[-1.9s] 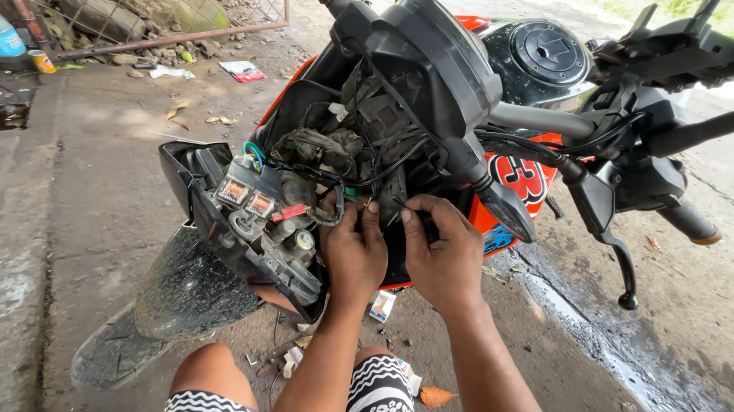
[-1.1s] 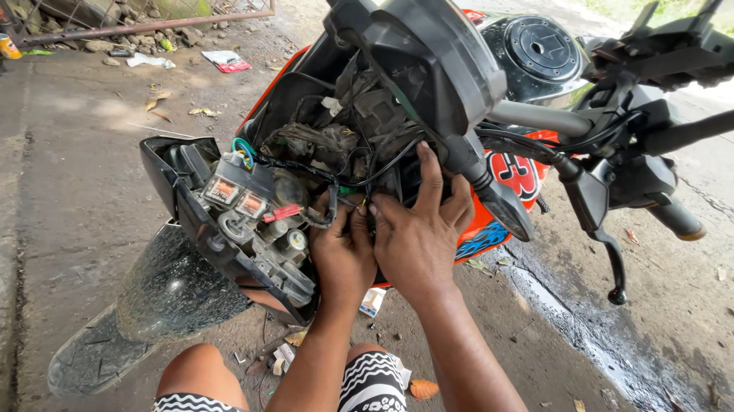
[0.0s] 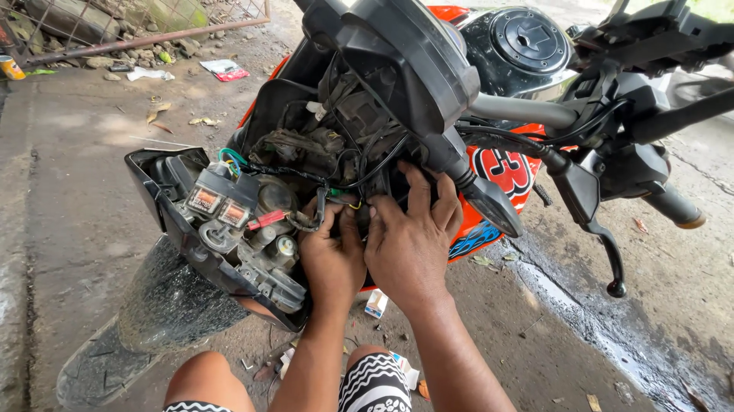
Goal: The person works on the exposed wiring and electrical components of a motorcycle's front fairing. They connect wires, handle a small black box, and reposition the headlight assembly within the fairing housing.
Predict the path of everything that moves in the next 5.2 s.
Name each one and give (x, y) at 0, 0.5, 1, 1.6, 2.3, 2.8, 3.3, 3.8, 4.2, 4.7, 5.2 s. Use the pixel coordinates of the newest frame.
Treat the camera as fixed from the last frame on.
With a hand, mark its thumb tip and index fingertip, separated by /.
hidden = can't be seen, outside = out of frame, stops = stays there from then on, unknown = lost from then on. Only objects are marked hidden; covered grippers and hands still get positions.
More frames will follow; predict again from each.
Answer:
left hand: (349, 209)/(356, 211) (361, 209)/(363, 204) (359, 204)/(365, 205) (366, 222)/(372, 204) (355, 207)/(357, 204) (357, 208)/(355, 218) (372, 207)/(363, 188) (360, 201)/(364, 205) (363, 201)/(369, 202) (368, 207)/(366, 211) (363, 204)/(355, 196)
right hand: (374, 216)/(373, 207) (371, 215)/(374, 208) (372, 226)/(386, 235) (373, 243)/(380, 243) (374, 219)/(371, 201) (383, 211)/(377, 199) (381, 210)/(366, 185) (375, 208)/(388, 204) (392, 218)/(394, 226) (379, 211)/(379, 213) (380, 205)/(370, 193)

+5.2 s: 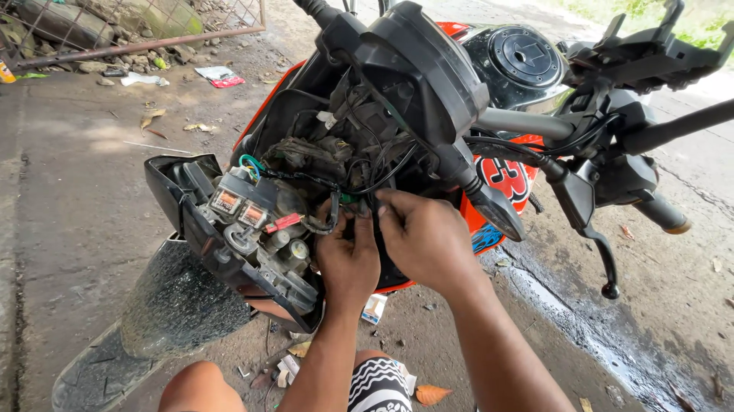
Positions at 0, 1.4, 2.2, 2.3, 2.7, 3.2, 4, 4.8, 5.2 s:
left hand: (369, 210)/(360, 202) (369, 217)/(368, 220) (372, 214)/(379, 220) (374, 213)/(379, 220) (375, 228)/(377, 219) (362, 221)/(369, 218) (361, 213)/(350, 229) (367, 223)/(375, 219) (365, 218)/(376, 214)
right hand: (385, 211)/(375, 200) (385, 196)/(373, 191) (383, 232)/(390, 234) (387, 241)/(390, 246) (388, 238)/(395, 240) (386, 226)/(378, 211) (384, 241)/(371, 218) (383, 215)/(384, 213) (377, 228)/(382, 235)

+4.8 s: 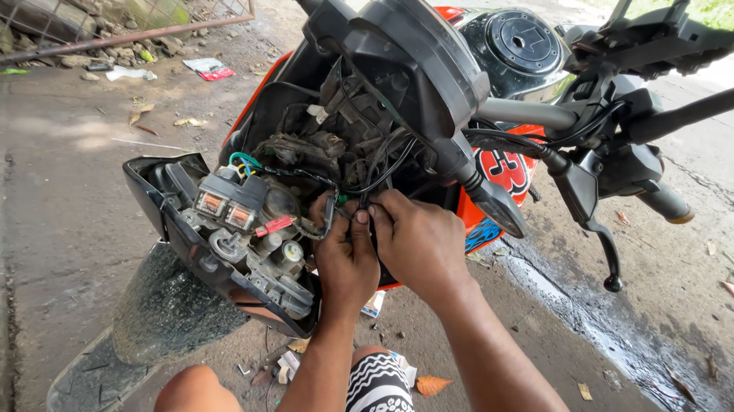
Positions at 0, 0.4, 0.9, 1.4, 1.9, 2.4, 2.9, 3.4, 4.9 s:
left hand: (363, 219)/(372, 214) (361, 213)/(373, 209) (372, 219)/(368, 220) (362, 212)/(368, 210) (354, 212)/(362, 212) (358, 212)/(364, 210) (375, 205)/(380, 211) (388, 319)/(369, 266) (300, 330)/(285, 311)
right hand: (380, 210)/(381, 208) (374, 224)/(379, 231) (380, 226)/(377, 224) (390, 218)/(377, 202) (391, 206)/(368, 206) (398, 200)/(367, 209) (393, 216)/(381, 198) (375, 223)/(377, 203) (344, 213)/(338, 209)

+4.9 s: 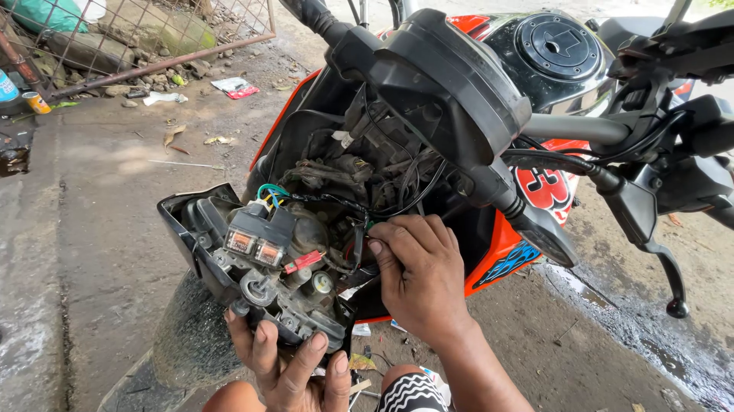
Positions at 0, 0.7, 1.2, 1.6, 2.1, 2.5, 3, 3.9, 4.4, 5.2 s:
black headlight assembly: (259, 282) (259, 281) (258, 279) (256, 279) (258, 276) (256, 275) (257, 272) (265, 285) (274, 280) (276, 277)
small black relay box with copper coils: (260, 236) (260, 236) (260, 236) (260, 236) (260, 236) (260, 236) (260, 236) (280, 237) (277, 195) (285, 159)
left hand: (336, 359)/(320, 341) (338, 360)/(322, 337) (338, 357)/(322, 337) (337, 360)/(323, 341) (338, 363)/(325, 341) (338, 365)/(326, 342) (338, 364)/(323, 343) (269, 224)/(256, 171) (290, 217)/(291, 172) (271, 153)/(301, 125)
right hand: (376, 238)/(370, 234) (373, 269)/(393, 221) (397, 255)/(402, 252) (371, 223)/(409, 166) (373, 213)/(401, 149) (410, 234)/(412, 189) (379, 247)/(398, 179) (320, 280)/(325, 245) (393, 309)/(389, 298) (379, 319)/(379, 297)

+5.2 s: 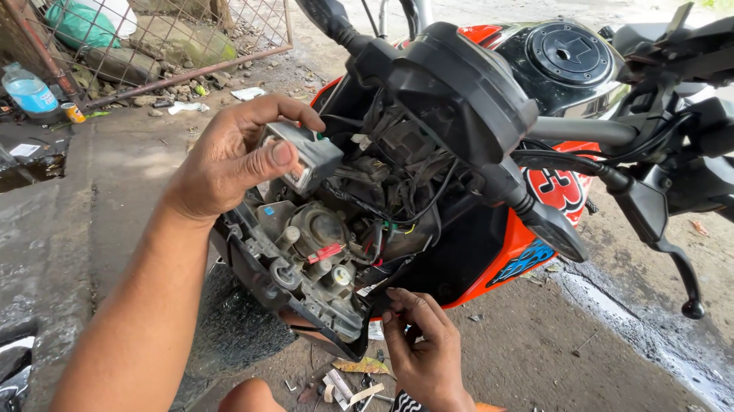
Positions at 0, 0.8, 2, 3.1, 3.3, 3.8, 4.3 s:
small black relay box with copper coils: (304, 157) (281, 169) (306, 200) (318, 186) (316, 200) (328, 217) (331, 216)
left hand: (292, 151)/(319, 128) (251, 179)/(316, 139) (317, 180)/(325, 181) (324, 208)/(335, 176) (313, 207)/(322, 190) (319, 214)/(329, 197) (285, 115)/(283, 119)
right hand: (388, 313)/(389, 292) (389, 306)/(389, 289) (385, 257)/(392, 248) (389, 297)/(390, 283) (388, 307)/(388, 296) (389, 305)/(389, 294) (378, 325)/(374, 309)

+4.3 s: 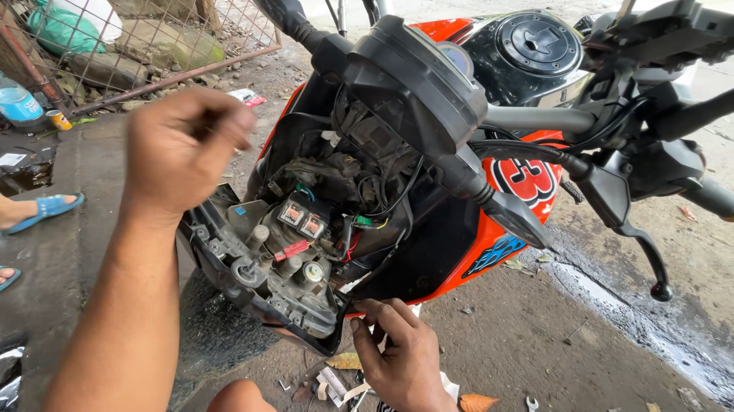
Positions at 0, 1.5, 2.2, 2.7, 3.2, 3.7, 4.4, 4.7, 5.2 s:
black headlight assembly: (262, 268) (253, 264) (249, 268) (240, 277) (243, 274) (235, 262) (302, 244) (283, 259) (269, 264)
small black relay box with copper coils: (305, 217) (305, 217) (312, 220) (339, 229) stops
left hand: (250, 115)/(248, 119) (313, 359)/(232, 295) (285, 397)/(255, 336) outside/(264, 400) (150, 284)/(132, 230) (192, 224)/(215, 195) (256, 151)/(264, 156) (228, 179)/(240, 184) (209, 200)/(232, 191)
right hand: (359, 323)/(354, 308) (325, 361)/(336, 320) (343, 227)/(279, 205) (357, 301)/(353, 309) (286, 387)/(323, 320) (288, 342)/(325, 298) (387, 300)/(373, 271) (364, 265)/(377, 246) (351, 253)/(362, 232)

